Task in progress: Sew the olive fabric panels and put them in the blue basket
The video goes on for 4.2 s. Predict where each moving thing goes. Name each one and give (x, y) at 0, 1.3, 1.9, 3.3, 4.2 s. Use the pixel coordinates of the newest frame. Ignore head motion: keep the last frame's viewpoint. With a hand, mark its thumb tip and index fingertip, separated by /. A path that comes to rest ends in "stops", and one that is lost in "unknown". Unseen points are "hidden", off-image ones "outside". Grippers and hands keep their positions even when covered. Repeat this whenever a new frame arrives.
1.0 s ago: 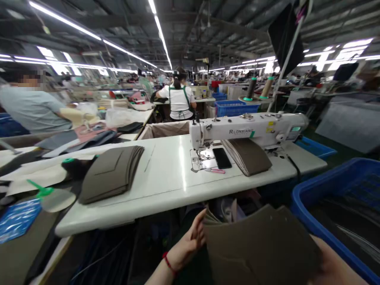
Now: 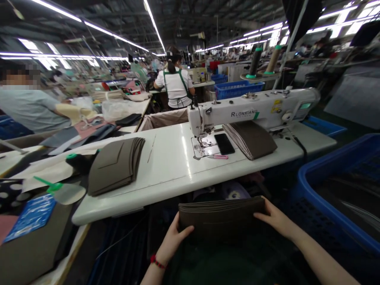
stack of olive fabric panels: (221, 219) (260, 157) (258, 136) stops
left hand: (192, 226)/(187, 207) (223, 155)/(228, 151) (231, 126)/(235, 126) (244, 122)/(240, 121) (245, 123)/(239, 122)
right hand: (257, 215)/(252, 199) (295, 161)/(286, 156) (277, 140)/(275, 140) (269, 154)/(264, 145) (270, 150)/(265, 150)

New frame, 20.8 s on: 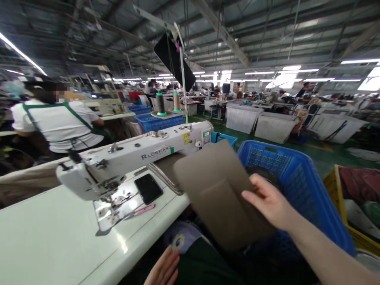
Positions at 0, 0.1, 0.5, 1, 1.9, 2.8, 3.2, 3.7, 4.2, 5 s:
single olive fabric panel: (223, 196) (154, 252) outside outside (100, 266) (99, 264) (97, 267) (95, 261) (92, 248) (83, 221)
pink thread snips: (140, 211) (140, 211) (140, 211) (134, 217) (135, 227) (136, 228) (137, 227) stops
right hand: (244, 195)/(243, 194) (198, 243)/(200, 240) (133, 224)/(129, 223) (123, 224)/(118, 220) (123, 219)/(112, 214) (123, 219)/(111, 214) (124, 219)/(113, 214) stops

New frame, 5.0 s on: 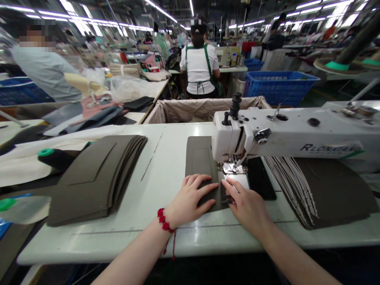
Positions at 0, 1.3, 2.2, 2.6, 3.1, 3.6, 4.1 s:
single olive fabric panel: (205, 170) (202, 147) (189, 168) (172, 233) (186, 241) (189, 237) (189, 243)
pink thread snips: (229, 201) (229, 199) (230, 202) (290, 272) (272, 267) (264, 260) (279, 263)
left hand: (213, 201)/(220, 185) (213, 193)/(216, 173) (203, 184)/(196, 170) (158, 255)/(176, 228) (246, 261)/(250, 246) (253, 253)/(255, 257) (255, 256)/(253, 260)
right hand: (233, 197)/(223, 181) (234, 198)/(224, 182) (234, 202)/(224, 187) (276, 263)/(262, 252) (272, 275)/(269, 273) (269, 275)/(265, 270) (274, 266)/(270, 263)

